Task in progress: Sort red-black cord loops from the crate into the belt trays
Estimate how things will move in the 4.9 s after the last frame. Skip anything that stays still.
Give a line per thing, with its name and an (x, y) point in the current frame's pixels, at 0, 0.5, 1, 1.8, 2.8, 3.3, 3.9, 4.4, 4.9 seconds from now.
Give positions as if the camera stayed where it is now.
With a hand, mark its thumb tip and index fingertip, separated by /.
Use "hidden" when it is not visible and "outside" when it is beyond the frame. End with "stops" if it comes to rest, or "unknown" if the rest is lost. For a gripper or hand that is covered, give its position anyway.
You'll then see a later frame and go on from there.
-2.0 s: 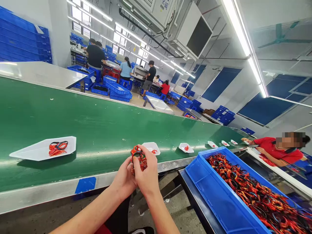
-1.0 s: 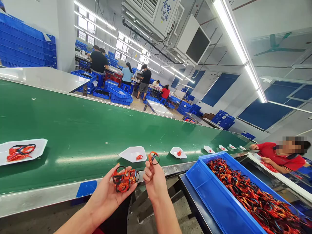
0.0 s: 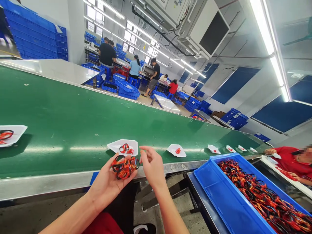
bunch of red-black cord loops: (125, 166) (130, 176) (135, 177) (134, 178) (138, 180) (135, 179) (142, 179) (141, 181) (141, 182)
red-black cord loop: hidden hidden (156, 161) (154, 151) stops
red-black cord loop: hidden hidden hidden hidden (151, 172) (180, 152) (193, 151) stops
red-black cord loop: hidden hidden hidden hidden hidden hidden hidden (158, 188) (176, 188)
left hand: (121, 157)/(127, 156) (131, 162)/(137, 163) (135, 164)/(139, 164) (137, 169)/(140, 164) (142, 172)/(143, 165) (137, 166)/(141, 167) (142, 167)/(146, 168) (144, 172)/(147, 170) (145, 173)/(148, 171)
right hand: (142, 151)/(139, 149) (141, 167)/(137, 171) (159, 162)/(157, 167) (148, 170)/(147, 172) (149, 178)/(148, 171) (179, 154)/(178, 155) (165, 172)/(162, 165) (155, 181)/(151, 179) (168, 179)/(162, 179)

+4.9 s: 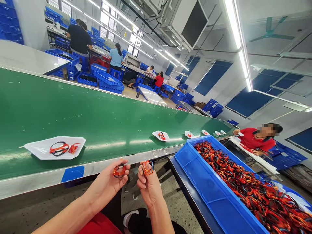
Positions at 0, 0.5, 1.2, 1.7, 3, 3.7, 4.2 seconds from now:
bunch of red-black cord loops: (120, 171) (120, 172) (120, 174) (120, 173) (127, 169) (140, 169) (140, 170)
red-black cord loop: (147, 168) (146, 170) (136, 169) (136, 167) (166, 135) stops
left hand: (124, 162)/(128, 160) (134, 170)/(136, 172) (134, 171)/(133, 174) (133, 170)/(133, 169) (128, 161)/(134, 162) (133, 168)/(138, 165) (135, 170)/(138, 166)
right hand: (146, 163)/(141, 165) (142, 166)/(138, 167) (141, 167)/(136, 169) (141, 166)/(137, 170) (133, 176)/(130, 170) (145, 171)/(140, 172) (145, 172)/(141, 174)

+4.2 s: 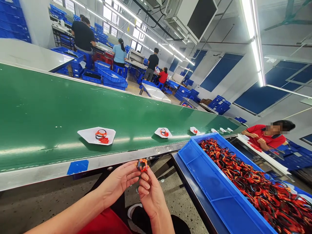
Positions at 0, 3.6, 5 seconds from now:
left hand: (138, 166)/(141, 162) (155, 179)/(159, 185) (132, 148)/(138, 150)

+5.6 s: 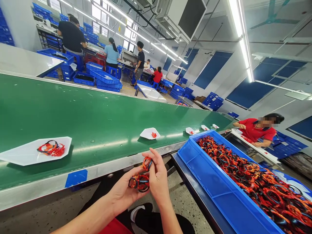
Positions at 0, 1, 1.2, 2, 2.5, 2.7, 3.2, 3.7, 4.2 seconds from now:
bunch of red-black cord loops: (139, 182) (129, 174) (126, 172) (114, 168) (120, 173) (123, 173) (124, 173) (124, 172) (125, 176)
red-black cord loop: (147, 163) (153, 158) (150, 157) (104, 137) stops
red-black cord loop: hidden hidden hidden hidden (131, 168) (147, 163) (149, 162) (165, 133) (130, 140)
left hand: (144, 168)/(147, 169) (129, 166)/(134, 164) (127, 164)/(132, 162) (114, 159)/(121, 154) (122, 165)/(126, 160) (124, 166)/(129, 161) (125, 166)/(130, 161) (123, 165)/(130, 160) (128, 168)/(133, 160)
right hand: (152, 162)/(151, 150) (151, 157)/(153, 156) (149, 157)/(150, 156) (129, 142)/(126, 136) (137, 164)/(133, 161) (147, 161)/(146, 159) (150, 160)/(149, 159) (167, 135)/(168, 134) (130, 178)/(130, 168)

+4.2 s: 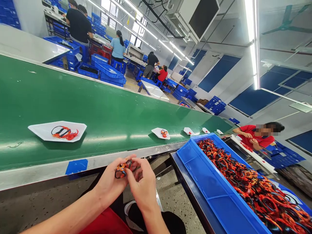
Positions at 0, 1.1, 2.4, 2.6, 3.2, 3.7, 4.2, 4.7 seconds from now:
bunch of red-black cord loops: (125, 169) (121, 172) (125, 173) (125, 171) (128, 170) (126, 166) (142, 166) (144, 165)
red-black cord loop: hidden (145, 170) (171, 133) (154, 132) stops
left hand: (128, 161)/(133, 154) (129, 165)/(135, 156) (134, 163)/(135, 162) (133, 160)/(133, 160) (127, 156)/(133, 159) (121, 153)/(130, 155) (132, 162)/(139, 160) (133, 164)/(138, 162)
right hand: (129, 171)/(130, 161) (147, 167)/(146, 161) (173, 134)/(174, 132) (173, 133)/(176, 130) (126, 137)/(120, 126) (132, 172)/(131, 164) (148, 166)/(145, 175) (151, 167)/(146, 172)

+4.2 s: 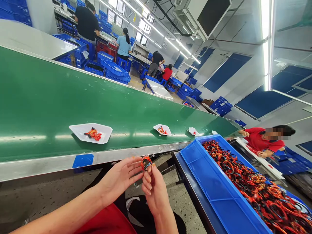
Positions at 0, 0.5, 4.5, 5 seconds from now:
bunch of red-black cord loops: (146, 163) (149, 163) (202, 131) (202, 131)
bunch of red-black cord loops: hidden hidden (207, 168) (172, 172)
right hand: (152, 164)/(148, 173) (155, 165)/(150, 169) (210, 153)/(207, 149) unknown

